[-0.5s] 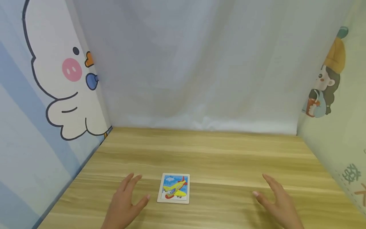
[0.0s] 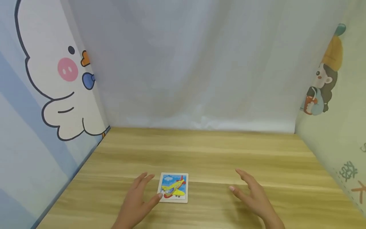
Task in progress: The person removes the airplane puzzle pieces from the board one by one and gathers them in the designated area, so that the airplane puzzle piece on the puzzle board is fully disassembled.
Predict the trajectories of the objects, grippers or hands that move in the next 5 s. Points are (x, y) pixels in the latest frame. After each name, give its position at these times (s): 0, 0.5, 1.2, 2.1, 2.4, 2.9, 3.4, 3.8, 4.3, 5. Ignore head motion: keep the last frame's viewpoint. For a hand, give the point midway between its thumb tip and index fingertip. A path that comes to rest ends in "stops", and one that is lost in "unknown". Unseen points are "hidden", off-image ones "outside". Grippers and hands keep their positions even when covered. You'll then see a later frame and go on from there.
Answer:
left hand: (158, 181) (163, 183) (167, 186) (175, 192) stops
right hand: (228, 174) (212, 173) (194, 171) (179, 168) (174, 170) (170, 172) (168, 174) (168, 174) stops

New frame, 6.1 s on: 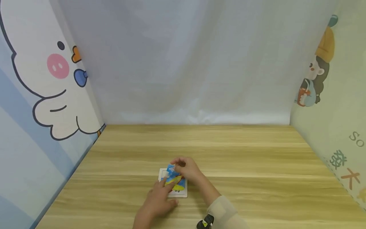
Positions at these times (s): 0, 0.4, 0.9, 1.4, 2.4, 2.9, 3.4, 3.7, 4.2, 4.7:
blue puzzle piece with white cloud: (171, 169) (177, 166) (190, 163) (199, 160) stops
left hand: (176, 186) (180, 188) (182, 189) stops
right hand: (171, 163) (177, 161) (189, 158) (198, 154) (198, 152) (197, 152) (192, 157) (189, 159) (181, 162) (174, 165)

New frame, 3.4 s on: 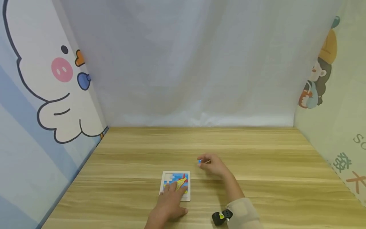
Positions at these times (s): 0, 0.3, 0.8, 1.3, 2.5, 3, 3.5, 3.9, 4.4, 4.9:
right hand: (195, 160) (191, 161) (183, 165) (176, 168) (172, 172) (172, 172) (172, 171) (172, 171) (172, 169) (174, 167)

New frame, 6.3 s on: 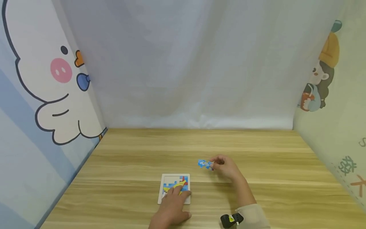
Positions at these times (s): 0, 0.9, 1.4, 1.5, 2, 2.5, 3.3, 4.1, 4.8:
blue sky puzzle piece: (209, 165) (215, 162) (215, 163) (215, 163) (215, 163) (215, 163) hidden (218, 165) (218, 165)
right hand: (206, 161) (212, 157) (211, 158) (211, 158) (211, 159) (211, 160) (201, 164) (187, 169) (183, 177)

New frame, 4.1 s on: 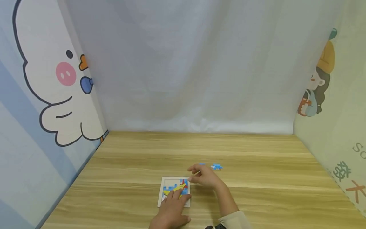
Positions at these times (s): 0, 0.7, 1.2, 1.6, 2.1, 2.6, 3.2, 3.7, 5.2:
puzzle piece with red airplane tail: (184, 183) (184, 183) (184, 183) (183, 182) (183, 182) (183, 182) (185, 180) (196, 178) (227, 172)
right hand: (186, 171) (182, 178) (182, 180) (182, 180) (182, 180) (182, 177) (184, 174) (194, 173) (224, 168)

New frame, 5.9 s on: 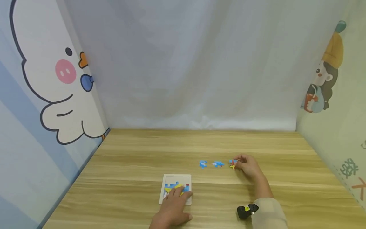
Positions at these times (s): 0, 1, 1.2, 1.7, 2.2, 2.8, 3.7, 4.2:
left hand: (189, 199) (189, 198) (187, 196) (179, 199) (175, 203) (175, 204) (177, 204) (178, 205)
right hand: (230, 159) (229, 158) (228, 159) (214, 164) (203, 166) (186, 172) (168, 178) (169, 181)

